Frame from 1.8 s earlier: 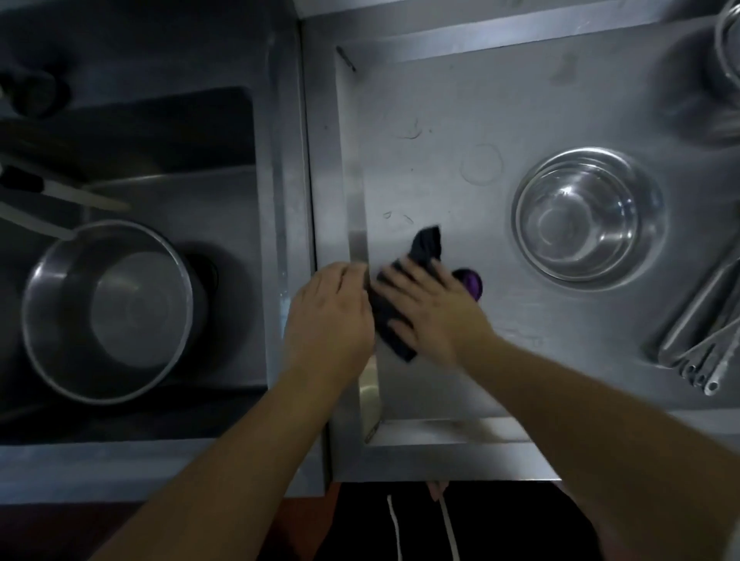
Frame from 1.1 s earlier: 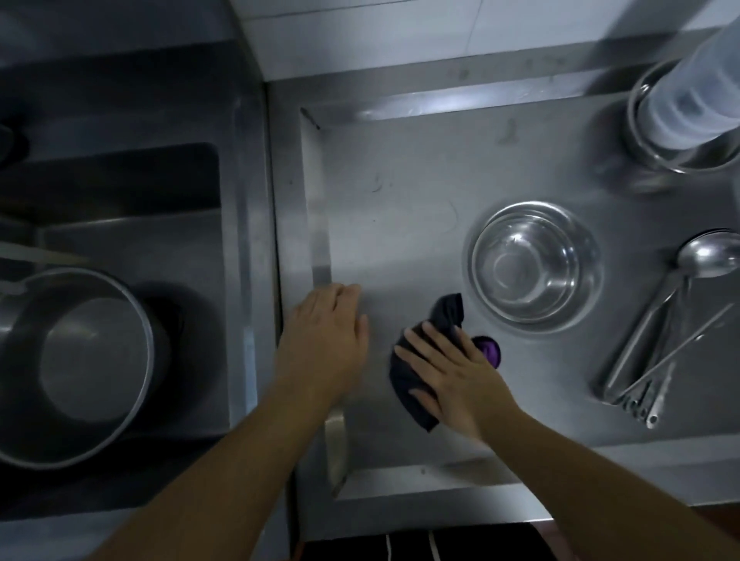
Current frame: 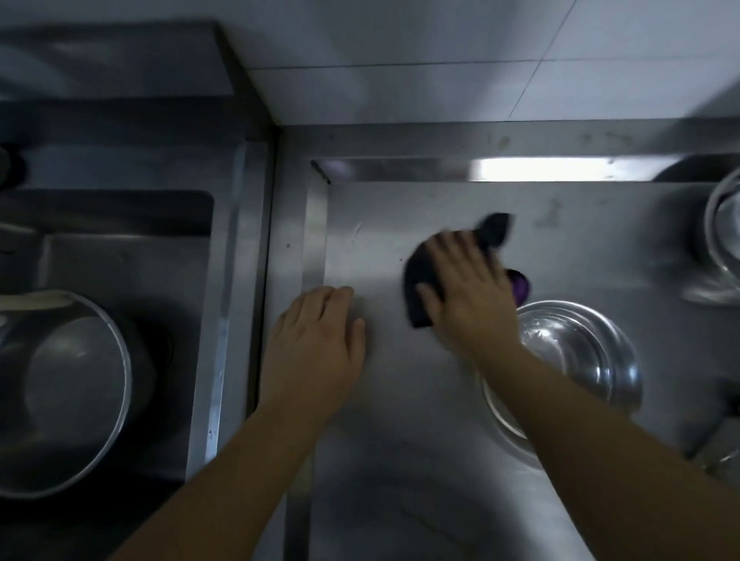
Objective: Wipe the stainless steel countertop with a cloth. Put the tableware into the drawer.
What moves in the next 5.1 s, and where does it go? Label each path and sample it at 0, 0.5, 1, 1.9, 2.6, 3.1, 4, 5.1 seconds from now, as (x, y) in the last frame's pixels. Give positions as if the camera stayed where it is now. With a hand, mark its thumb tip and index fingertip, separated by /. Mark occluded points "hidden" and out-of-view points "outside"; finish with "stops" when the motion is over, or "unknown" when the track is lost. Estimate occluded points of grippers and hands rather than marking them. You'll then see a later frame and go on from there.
dark cloth: (445, 266) (396, 194) (358, 362) (347, 508) outside outside hidden hidden
left hand: (354, 323)/(342, 294) (292, 304)/(286, 280) (276, 327)/(272, 301) (266, 465)/(270, 422) outside outside unknown
right hand: (427, 282)/(439, 239) (360, 198)/(400, 165) (360, 391)/(338, 351) (327, 540)/(322, 480) outside outside unknown

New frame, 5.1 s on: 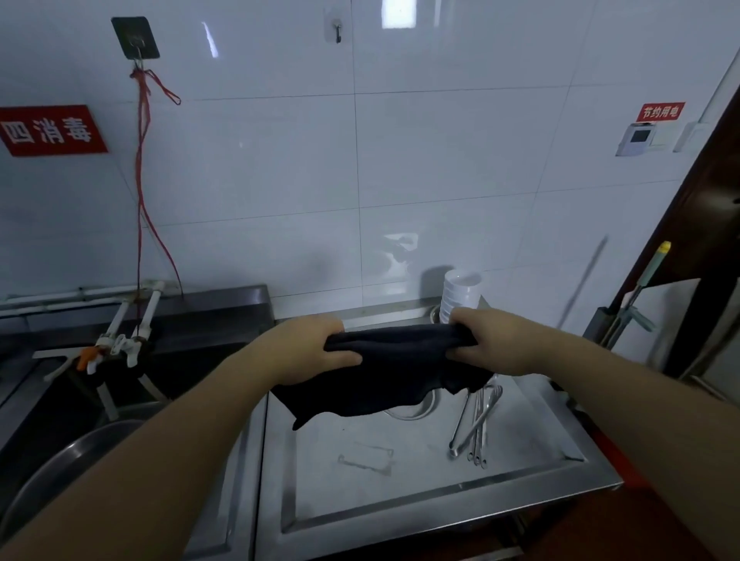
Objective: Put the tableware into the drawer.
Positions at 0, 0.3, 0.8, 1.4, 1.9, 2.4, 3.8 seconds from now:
dark cloth: (387, 370) (408, 385) (486, 406) (563, 436) (538, 492) (521, 487) (507, 487)
left hand: (361, 357)/(337, 356) (359, 379)/(343, 373) (402, 400)/(409, 400) (489, 451)/(498, 452) (470, 497)/(474, 496) (446, 480)/(444, 477) (479, 428)/(460, 414)
right hand: (448, 352)/(460, 342) (478, 356)/(478, 355) (560, 389)/(571, 384) (631, 427)/(634, 420) (595, 465)/(591, 466) (575, 458)/(567, 450) (520, 437)/(513, 425)

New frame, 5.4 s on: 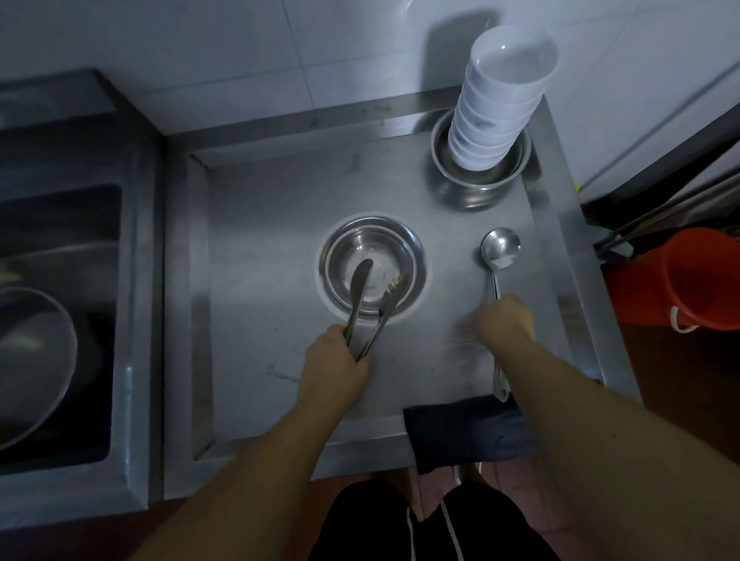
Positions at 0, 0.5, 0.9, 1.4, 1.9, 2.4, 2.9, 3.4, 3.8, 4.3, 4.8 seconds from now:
metal tongs: (369, 312) (348, 320) (309, 425) outside hidden hidden hidden hidden hidden hidden hidden
bunch of steel ladles: (498, 291) (490, 287) (440, 299) outside hidden hidden hidden hidden hidden hidden hidden
left hand: (365, 353)/(351, 341) (345, 371)/(326, 360) (336, 475)/(307, 472) outside unknown
right hand: (491, 316)/(493, 316) (512, 316)/(510, 317) (484, 321)/(495, 339) outside outside unknown

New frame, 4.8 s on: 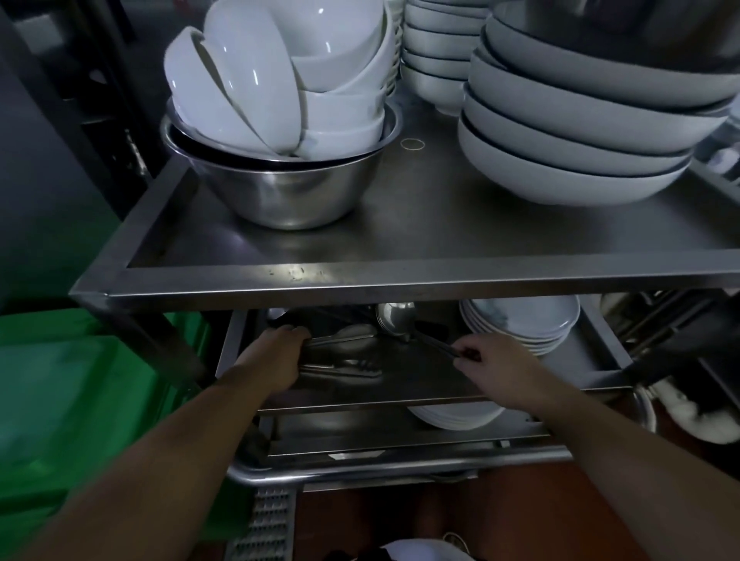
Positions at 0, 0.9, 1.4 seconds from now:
bunch of steel ladles: (427, 338) (398, 357) (399, 357)
left hand: (291, 363)/(309, 346) (310, 372)/(317, 331) (320, 374)/(323, 337)
right hand: (454, 358)/(451, 363) (431, 363)/(420, 358) (436, 359)/(431, 358)

